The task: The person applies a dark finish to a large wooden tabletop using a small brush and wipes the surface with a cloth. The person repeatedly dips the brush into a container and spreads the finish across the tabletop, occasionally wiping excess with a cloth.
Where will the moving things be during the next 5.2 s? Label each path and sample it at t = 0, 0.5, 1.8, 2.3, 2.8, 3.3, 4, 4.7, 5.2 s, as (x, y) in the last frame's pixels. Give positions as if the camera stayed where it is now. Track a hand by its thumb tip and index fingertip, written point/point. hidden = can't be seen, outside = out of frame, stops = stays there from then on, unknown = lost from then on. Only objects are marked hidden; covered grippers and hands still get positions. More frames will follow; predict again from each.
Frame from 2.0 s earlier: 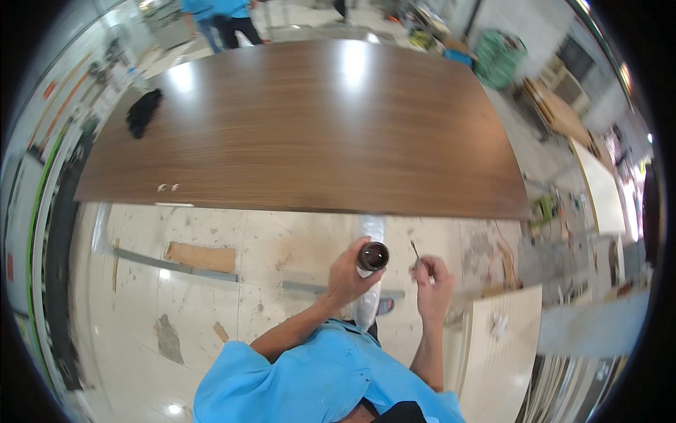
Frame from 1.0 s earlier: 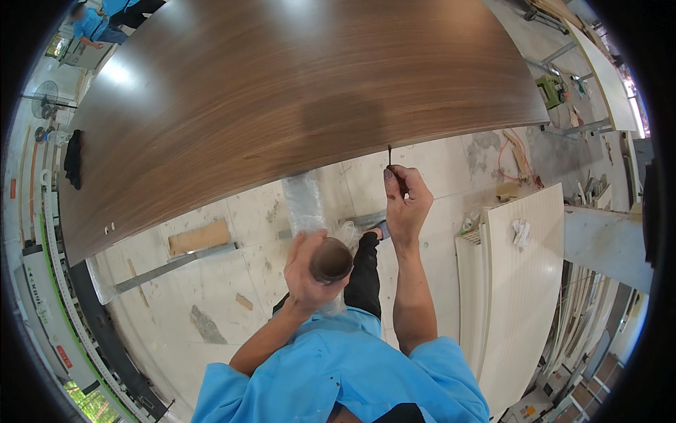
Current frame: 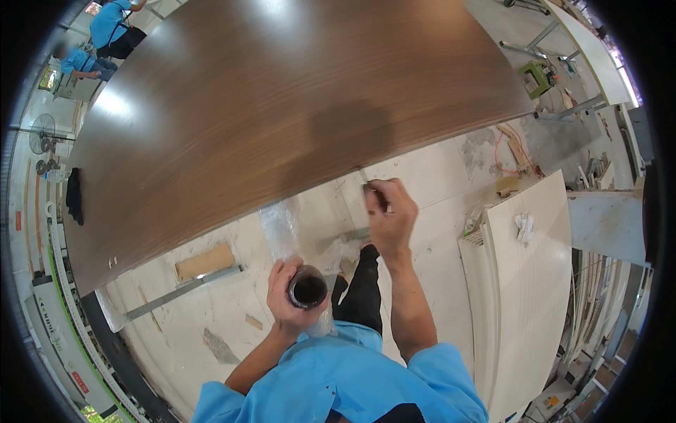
small jar of dark stain: (307, 289) (306, 284) (306, 279) (301, 281) (305, 261) (316, 249) (375, 214) (408, 194) (407, 193)
small thin brush: (363, 178) (417, 158) (431, 153) (418, 158) (451, 146) (465, 143) (487, 138) (518, 128) (521, 127)
left hand: (327, 290)/(296, 268) (324, 287)/(294, 266) (323, 283)/(294, 260) (320, 285)/(290, 260) (322, 269)/(293, 239) (335, 257)/(307, 225) (391, 229)/(369, 181) (422, 212)/(403, 161) (420, 213)/(401, 161)
right hand: (369, 191)/(371, 185) (411, 176)/(413, 173) (426, 168)/(426, 169) (426, 165)/(429, 167) (451, 156)/(453, 157) (463, 149)/(467, 152) (489, 145)/(492, 148) (513, 137)/(517, 144) (518, 136)/(520, 142)

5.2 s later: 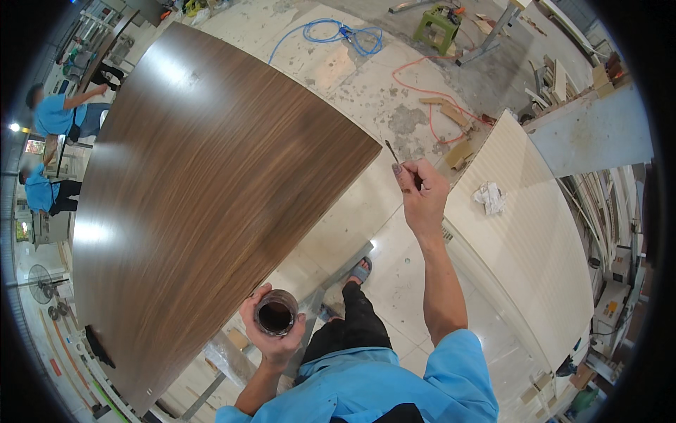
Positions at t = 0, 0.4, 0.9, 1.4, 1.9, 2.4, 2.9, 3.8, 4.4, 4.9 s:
small jar of dark stain: (276, 314) (275, 313) (276, 312) (274, 312) (275, 313) (267, 326) (258, 332) (237, 345) (229, 376) (226, 383)
small thin brush: (393, 153) (383, 165) (338, 218) (398, 154) (358, 195) (305, 254) (340, 215) (266, 293) (241, 326) (226, 330)
left hand: (302, 317)/(256, 295) (301, 315)/(255, 294) (299, 317)/(256, 294) (301, 315)/(256, 294) (302, 316)/(258, 295) (293, 327)/(248, 309) (283, 331)/(238, 317) (259, 340)/(216, 332) (245, 371)/(212, 370) (240, 377)/(211, 379)
right hand: (393, 168)/(400, 173) (377, 184)/(384, 187) (342, 225)/(351, 223) (390, 169)/(396, 172) (354, 209)/(360, 210) (312, 260)/(317, 257) (336, 228)/(346, 234) (270, 303)/(282, 303) (249, 331)/(256, 331) (236, 337)/(243, 335)

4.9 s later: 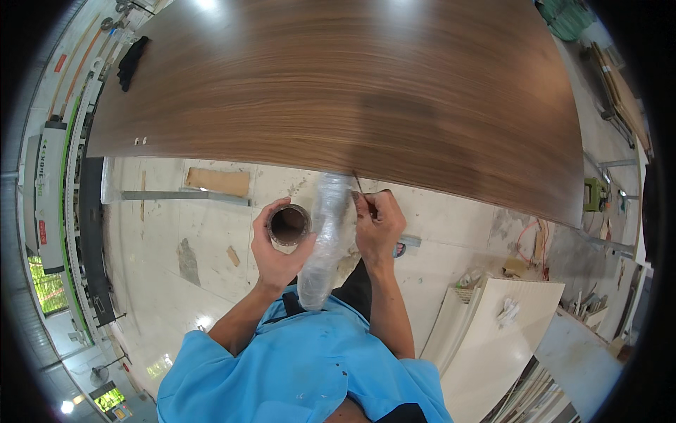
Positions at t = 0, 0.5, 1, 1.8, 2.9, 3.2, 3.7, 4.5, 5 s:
small jar of dark stain: (287, 225) (314, 234) (323, 250) (307, 238) (271, 226) (274, 225) (274, 227) (275, 222) (277, 204)
small thin brush: (358, 183) (429, 212) (335, 276) (356, 241) (397, 186) (380, 184) (358, 182) (423, 190) (356, 187)
left hand: (312, 235)/(276, 203) (332, 248)/(304, 210) (332, 260)/(314, 224) (318, 250)/(300, 214) (286, 236)/(265, 206) (290, 237)/(269, 206) (289, 239)/(269, 210) (290, 235)/(272, 204) (291, 217)/(272, 183)
right hand: (358, 198)/(368, 205) (420, 226)/(415, 223) (342, 291)/(340, 284) (355, 264)/(357, 260) (389, 201)/(392, 199) (379, 199)/(382, 197) (361, 198)/(364, 194) (409, 206)/(413, 205) (355, 201)/(359, 200)

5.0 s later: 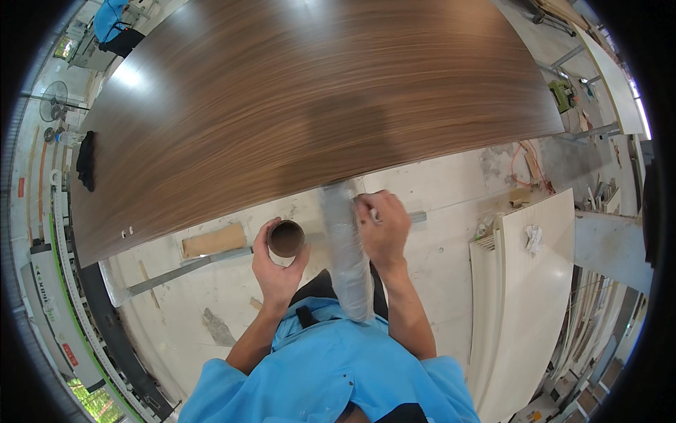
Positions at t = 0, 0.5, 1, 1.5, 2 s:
small jar of dark stain: (286, 239) (246, 241) (228, 260) (229, 265) (226, 266)
small thin brush: (354, 190) (320, 198) (329, 193) (323, 196) (316, 196)
left hand: (304, 245)/(272, 221) (265, 249)/(236, 224) (241, 268)/(219, 243) (243, 272)/(218, 249) (240, 273)/(217, 251)
right hand: (359, 203)/(362, 201) (328, 216)/(332, 214) (328, 210)/(331, 213) (321, 211)/(325, 217) (313, 211)/(315, 212)

